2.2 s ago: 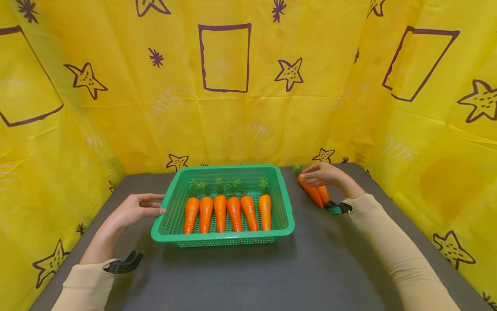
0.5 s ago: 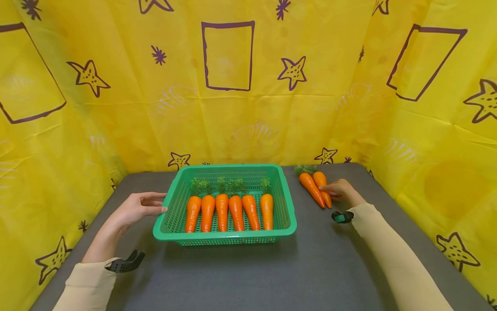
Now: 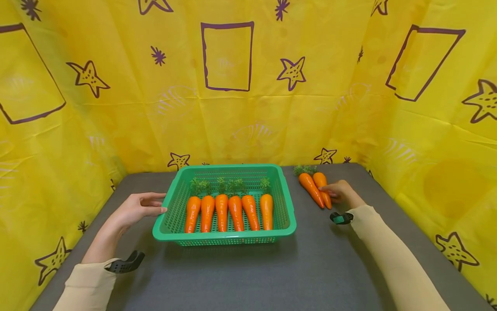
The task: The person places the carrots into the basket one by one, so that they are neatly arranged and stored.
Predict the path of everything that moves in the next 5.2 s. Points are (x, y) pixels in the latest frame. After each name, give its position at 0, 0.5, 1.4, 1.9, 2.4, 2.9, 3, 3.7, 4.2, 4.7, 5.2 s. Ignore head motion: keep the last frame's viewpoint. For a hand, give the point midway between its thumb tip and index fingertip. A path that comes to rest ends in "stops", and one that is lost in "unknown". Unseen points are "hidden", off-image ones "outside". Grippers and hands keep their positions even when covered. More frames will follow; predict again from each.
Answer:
light orange toy carrot: (322, 187) (327, 187) (322, 177) (311, 174) (292, 174) (272, 176) (268, 177) (244, 185) (234, 193) (229, 198) (228, 207)
right hand: (323, 190) (329, 190) (320, 179) (309, 174) (291, 173) (270, 176) (266, 176) (240, 185) (229, 196) (227, 201) (226, 204)

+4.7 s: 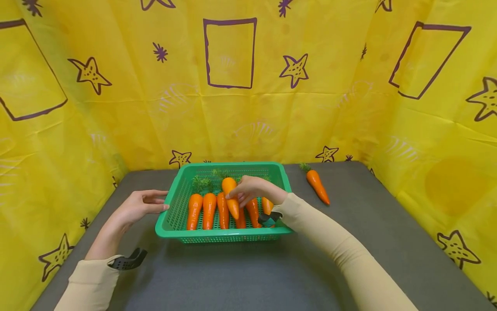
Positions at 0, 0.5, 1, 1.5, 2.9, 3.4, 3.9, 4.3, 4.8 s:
light orange toy carrot: (231, 196) (230, 205) stops
deep orange toy carrot: (318, 186) (318, 186) (318, 186) (318, 186) (318, 186) (318, 186) (319, 184) (318, 183) (323, 175)
right hand: (229, 199) (228, 202) (241, 190) (261, 179) (311, 172) (319, 180) (315, 186) (316, 186) (315, 180)

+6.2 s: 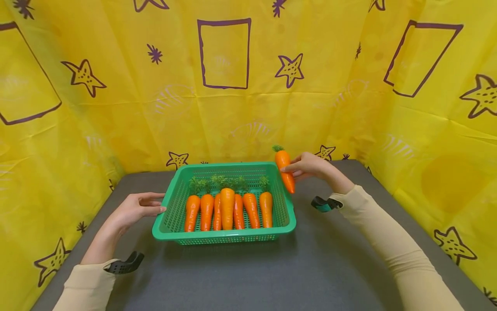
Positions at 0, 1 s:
deep orange toy carrot: (286, 170) (252, 187)
right hand: (283, 170) (247, 188)

